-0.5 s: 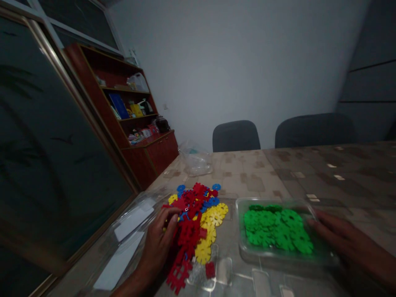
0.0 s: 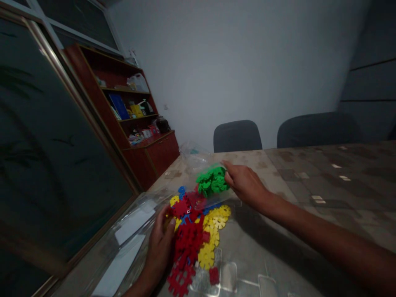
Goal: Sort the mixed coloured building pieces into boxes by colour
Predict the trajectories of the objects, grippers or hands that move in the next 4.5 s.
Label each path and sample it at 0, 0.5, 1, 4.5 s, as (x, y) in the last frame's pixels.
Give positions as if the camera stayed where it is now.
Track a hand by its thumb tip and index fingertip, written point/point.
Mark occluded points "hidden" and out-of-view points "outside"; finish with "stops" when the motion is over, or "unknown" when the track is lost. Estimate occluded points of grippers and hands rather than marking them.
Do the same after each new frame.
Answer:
small clear plastic box: (210, 181) (201, 172) (208, 178) (223, 165)
bunch of green gear pieces: (212, 181) (194, 202) (198, 211) (198, 211)
left hand: (173, 216)/(170, 206) (176, 217)/(174, 206) (181, 220)/(179, 207) (382, 296)/(389, 279)
right hand: (227, 174)/(221, 167) (222, 172)/(213, 159) (235, 178)/(220, 166) unknown

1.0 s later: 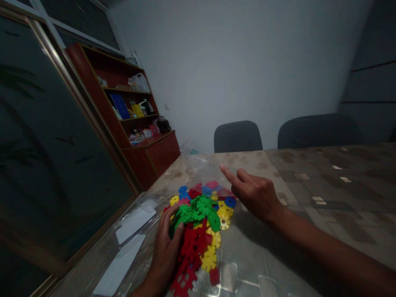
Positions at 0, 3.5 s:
small clear plastic box: (209, 178) (223, 165)
left hand: (181, 221)/(180, 208) outside/(389, 282)

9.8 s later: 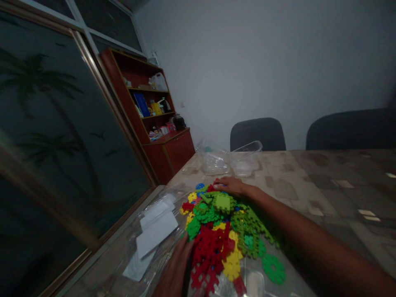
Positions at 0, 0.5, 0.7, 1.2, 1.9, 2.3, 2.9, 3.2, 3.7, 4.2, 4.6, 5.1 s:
bunch of green gear pieces: (203, 216) (221, 214) (231, 215) (216, 224) (232, 233) (226, 238) (229, 237) (229, 240) (226, 240) (268, 243) (321, 272) (319, 278)
bunch of lime green building pieces: (238, 216) (277, 234) (286, 243) (315, 243) (302, 269) (296, 245) (294, 251) (295, 243) (297, 235) (312, 272) (353, 260) (348, 273)
pile of mixed coloured building pieces: (218, 233) (238, 234) (243, 235) (242, 240) (247, 243) (245, 242) (245, 240) (246, 241) (243, 241) (265, 241) (296, 249) (302, 252)
left hand: (197, 280)/(192, 242) outside/(231, 242) (223, 259)/(222, 228) (203, 211)/(196, 203) (205, 222)/(202, 213) (207, 224)/(201, 213) (206, 219)/(204, 219) (211, 231)/(203, 224) (212, 225)/(205, 218) (256, 262)/(242, 220) (250, 243)/(249, 217) (268, 281)/(259, 239)
right hand: (215, 189)/(214, 183) (239, 200)/(239, 202) (237, 188)/(241, 196) (196, 200)/(195, 194) (217, 201)/(213, 198) (201, 212)/(198, 207) (205, 203)/(203, 197) (203, 202)/(201, 196) (200, 200)/(198, 193) (233, 209)/(237, 211) (303, 200)/(293, 203) outside/(370, 260)

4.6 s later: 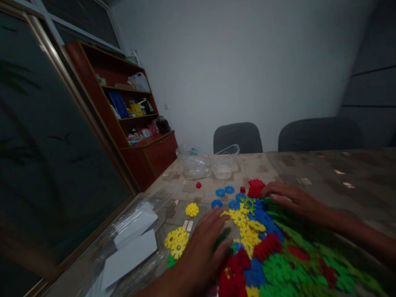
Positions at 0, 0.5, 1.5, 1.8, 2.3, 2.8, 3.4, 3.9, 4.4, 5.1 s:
bunch of lime green building pieces: (309, 249) (307, 262) (298, 248) (301, 245) (304, 249) (349, 286) (337, 265) (302, 273) (281, 258) (319, 294)
pile of mixed coloured building pieces: (266, 246) (272, 247) (255, 238) (254, 238) (255, 241) (265, 254) (266, 251) (258, 251) (250, 246) (271, 270)
left hand: (227, 247)/(227, 220) (243, 282)/(236, 241) (206, 191)/(207, 186) (214, 193)/(216, 189) (232, 190)/(231, 189) (207, 228)/(207, 212) (247, 241)/(245, 219) (209, 208)/(209, 201) (232, 197)/(231, 189) (219, 258)/(220, 231)
right hand: (272, 199)/(265, 202) outside/(322, 247) (257, 190)/(249, 191) (259, 182)/(246, 188) (241, 198)/(229, 197) (363, 275)/(321, 226) outside/(262, 238) (269, 203)/(259, 203) unknown

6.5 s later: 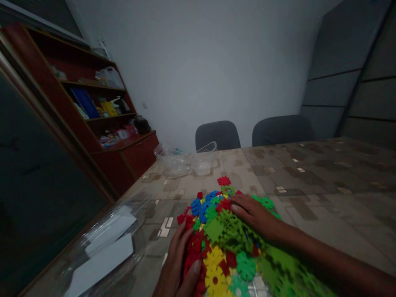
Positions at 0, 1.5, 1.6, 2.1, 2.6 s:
bunch of lime green building pieces: (257, 252) (253, 257) (256, 255) (261, 252) (252, 241)
pile of mixed coloured building pieces: (230, 239) (240, 235) (239, 234) (238, 234) (232, 229)
left hand: (193, 260)/(193, 232) (210, 203)/(211, 195) (205, 196)/(205, 189) (205, 193)/(210, 190) (204, 196)/(208, 190)
right hand: (230, 207)/(224, 208) (235, 186)/(229, 187) (227, 179)/(223, 178) (224, 182)/(221, 187) (211, 158)/(211, 153)

